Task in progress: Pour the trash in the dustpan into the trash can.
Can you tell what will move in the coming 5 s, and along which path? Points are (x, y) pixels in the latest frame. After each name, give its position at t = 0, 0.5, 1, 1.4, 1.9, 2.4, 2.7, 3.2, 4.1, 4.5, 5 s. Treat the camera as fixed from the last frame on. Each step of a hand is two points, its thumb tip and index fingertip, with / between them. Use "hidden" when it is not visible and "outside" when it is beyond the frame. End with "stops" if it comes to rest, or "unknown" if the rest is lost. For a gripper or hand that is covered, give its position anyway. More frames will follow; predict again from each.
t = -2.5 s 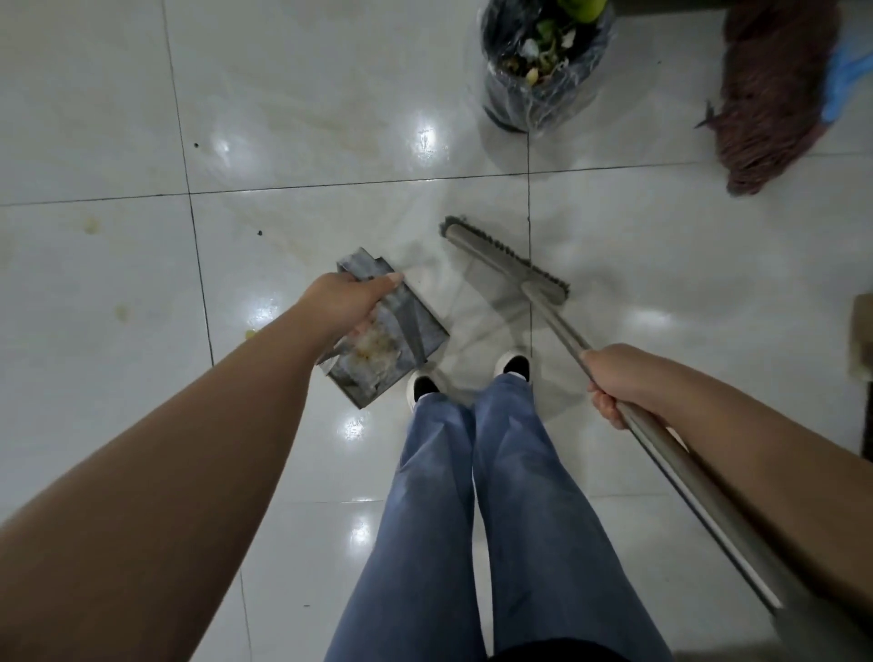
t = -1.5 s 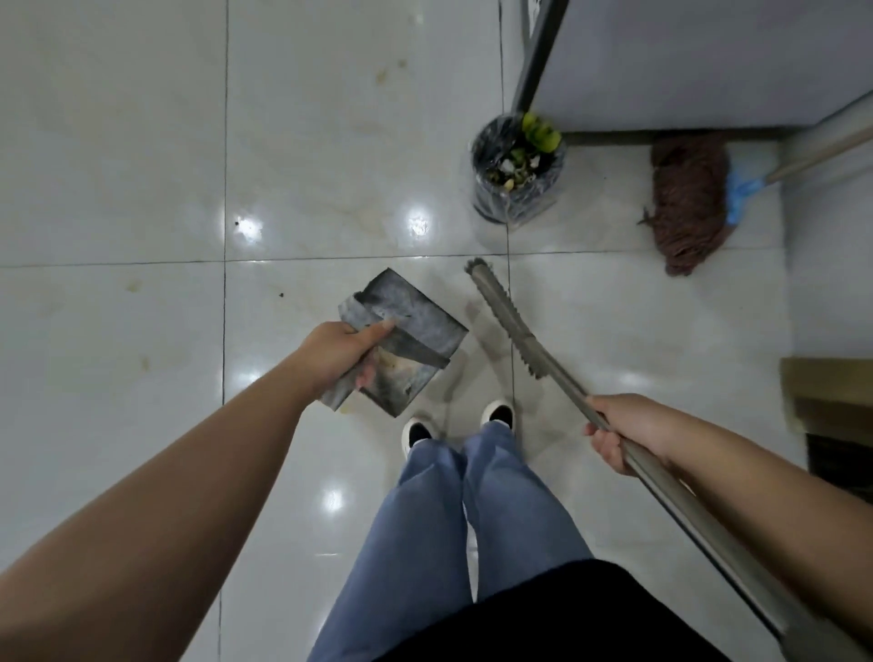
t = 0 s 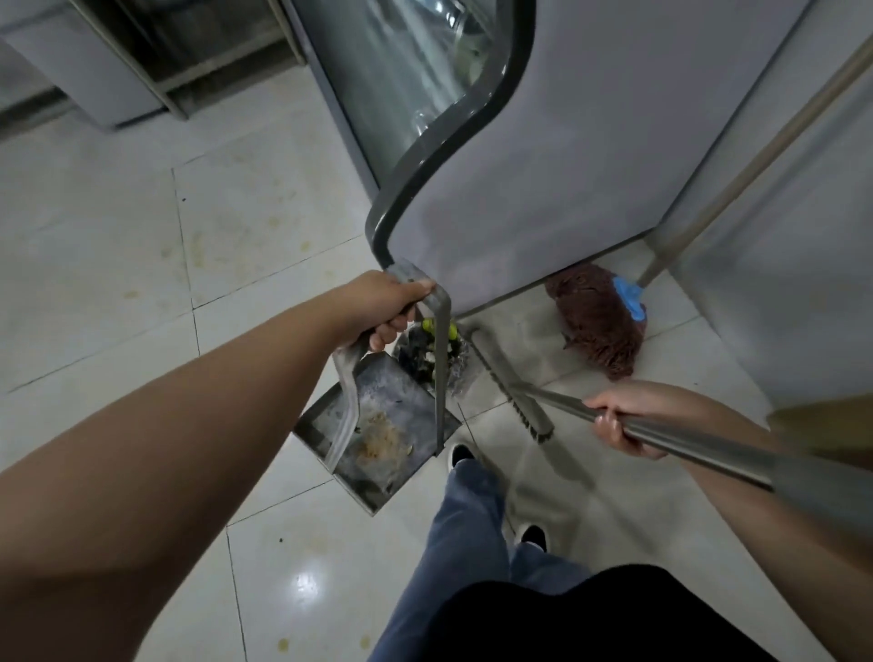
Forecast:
metal dustpan with long handle: (379, 431) (417, 327) (442, 310) (455, 301) (455, 303) (451, 301) (453, 301) (413, 427) (434, 494) (433, 500) (433, 503)
gray broom with yellow tip: (576, 407) (554, 349) (556, 341) (558, 350) (551, 354) (553, 358) (570, 359) (567, 426) (541, 494) (546, 458) (552, 474)
left hand: (434, 279)/(408, 310) (483, 227)/(467, 241) (545, 196)/(533, 206) (544, 200)/(533, 209) (530, 191)/(523, 207) (522, 194)/(517, 200) (497, 195)/(491, 209) (400, 339)/(380, 374) (421, 484)/(421, 514) (411, 481)/(415, 506) (411, 478)/(412, 510)
right hand: (575, 404)/(600, 424) (553, 353)/(560, 351) (550, 352)/(573, 339) (555, 358)/(570, 358) (551, 360)/(564, 363) (555, 362)/(563, 368) (571, 361)/(583, 366) (570, 433)/(579, 440) (553, 514)/(550, 504) (556, 475)/(552, 476) (561, 481)/(554, 487)

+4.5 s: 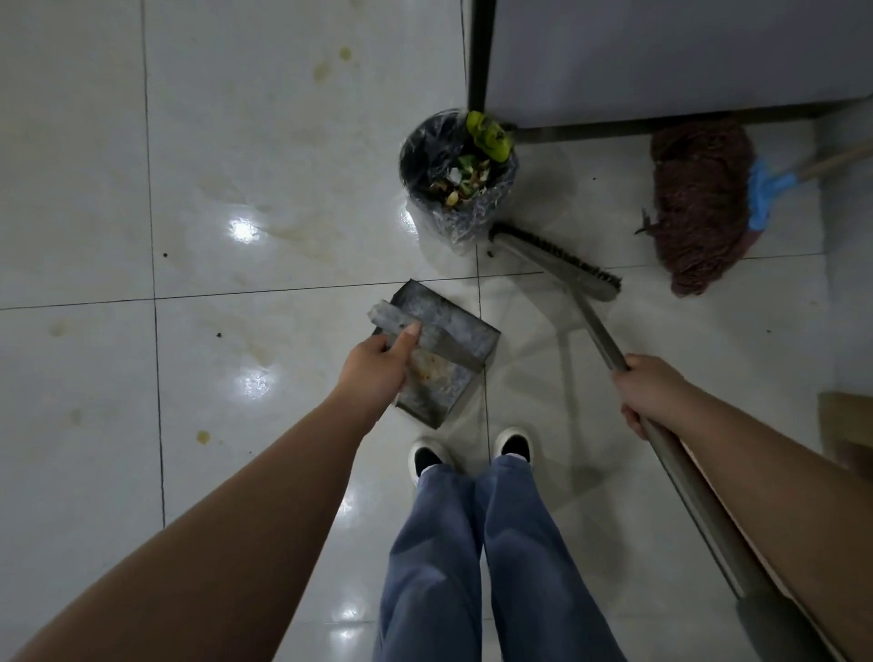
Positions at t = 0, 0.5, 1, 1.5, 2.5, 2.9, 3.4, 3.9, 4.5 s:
metal dustpan with long handle: (436, 355) (437, 360) (427, 365) (403, 390) (356, 510) (257, 641) (422, 128) outside outside
gray broom with yellow tip: (611, 355) (624, 378) (554, 432) (591, 369) (675, 496) (777, 543) outside outside (822, 18)
left hand: (414, 318)/(407, 355) (414, 314)/(402, 358) (409, 320)/(401, 361) (375, 366)/(375, 403) (325, 401)/(304, 489) (204, 229)/(99, 402) unknown
right hand: (619, 381)/(608, 379) (630, 392)/(622, 398) (568, 456)/(560, 453) (603, 384)/(604, 400) (666, 500)/(683, 546) (765, 523)/(856, 650) outside outside (790, 60)/outside

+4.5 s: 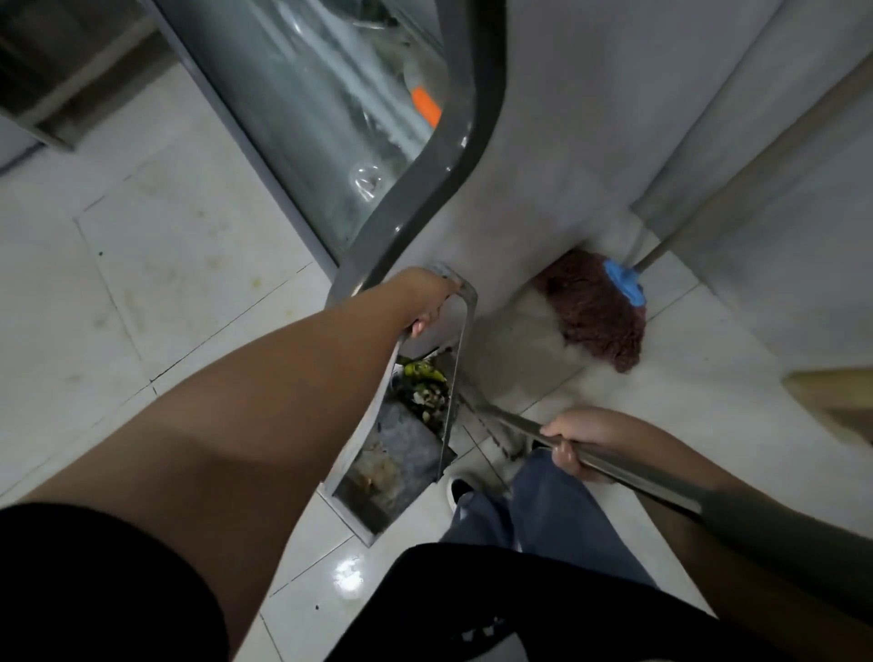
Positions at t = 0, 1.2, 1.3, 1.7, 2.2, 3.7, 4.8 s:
metal dustpan with long handle: (387, 461) (415, 427) (413, 431) (418, 439) (393, 451) (459, 573) (603, 389)
gray broom with yellow tip: (537, 431) (561, 462) (560, 465) (563, 480) (554, 484) (640, 548) (736, 512)
left hand: (454, 284)/(444, 315) (501, 271)/(488, 284) (509, 278)/(493, 291) (506, 304)/(486, 322) (505, 308)/(481, 324) (543, 379)/(483, 429) (598, 358)/(562, 340)
right hand: (540, 436)/(556, 445) (548, 464)/(586, 480) (548, 467)/(587, 486) (556, 476)/(584, 498) (561, 485)/(574, 495) (642, 542)/(656, 569) (740, 512)/(756, 530)

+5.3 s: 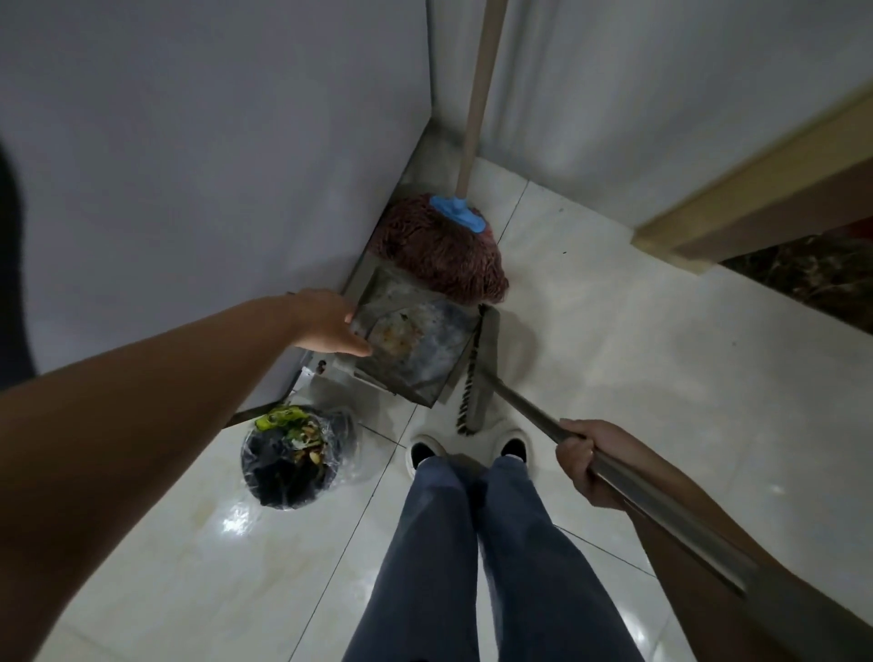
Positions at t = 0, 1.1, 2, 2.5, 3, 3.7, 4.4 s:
metal dustpan with long handle: (406, 336) (390, 357) (400, 355) (399, 317) (380, 326) (370, 342) (359, 361)
gray broom with yellow tip: (551, 427) (522, 433) (551, 436) (524, 431) (522, 426) (515, 443) (512, 442)
left hand: (374, 347)/(345, 330) (379, 376)/(323, 328) (386, 319)/(367, 330) (380, 295)/(358, 302) (357, 289)/(339, 296) (325, 319)/(304, 322) (308, 353)/(290, 353)
right hand: (553, 423)/(577, 445) (528, 426)/(544, 446) (552, 427)/(569, 452) (526, 425)/(543, 445) (524, 420)/(538, 437) (516, 435)/(531, 454) (511, 435)/(521, 451)

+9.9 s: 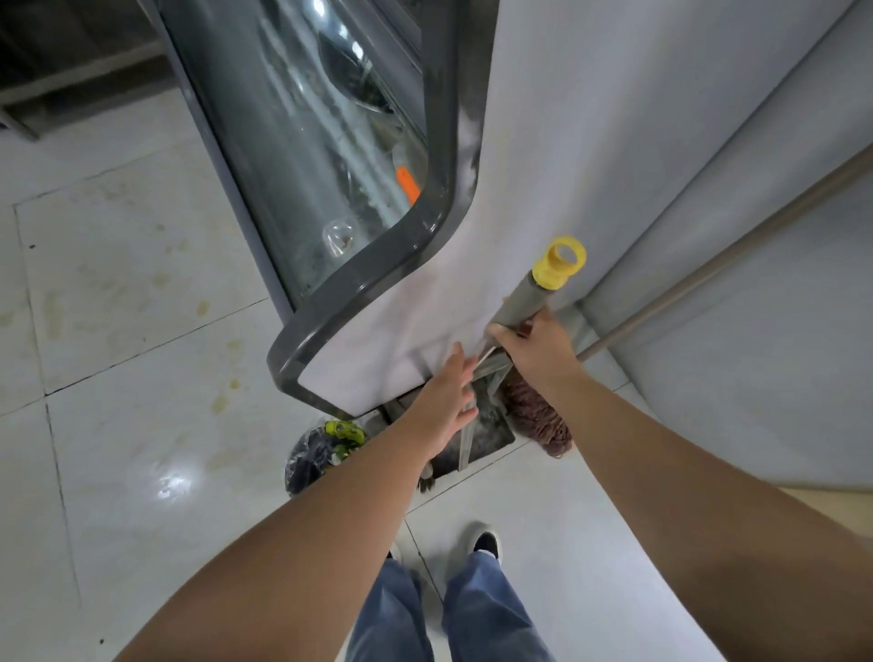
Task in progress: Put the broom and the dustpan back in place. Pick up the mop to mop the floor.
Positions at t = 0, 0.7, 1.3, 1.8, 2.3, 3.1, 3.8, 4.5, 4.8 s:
gray broom with yellow tip: (496, 337) (500, 366) (501, 400) (444, 400) (460, 346) (474, 322) stops
maroon string mop with wooden handle: (543, 416) (543, 416) (543, 416) (543, 416) (543, 416) (543, 416) (543, 416) (750, 281) (739, 270)
left hand: (460, 343)/(477, 355) (466, 340)/(479, 346) (459, 358)/(486, 375) (403, 329)/(458, 355) (431, 334)/(449, 341) (518, 361)/(539, 392) (852, 204)/(827, 242) outside/(866, 125) outside
right hand: (488, 323)/(504, 305) (485, 363)/(498, 353) (518, 399)/(520, 391) (458, 351)/(472, 337) (491, 282)/(500, 280) (557, 347)/(569, 344) outside outside outside

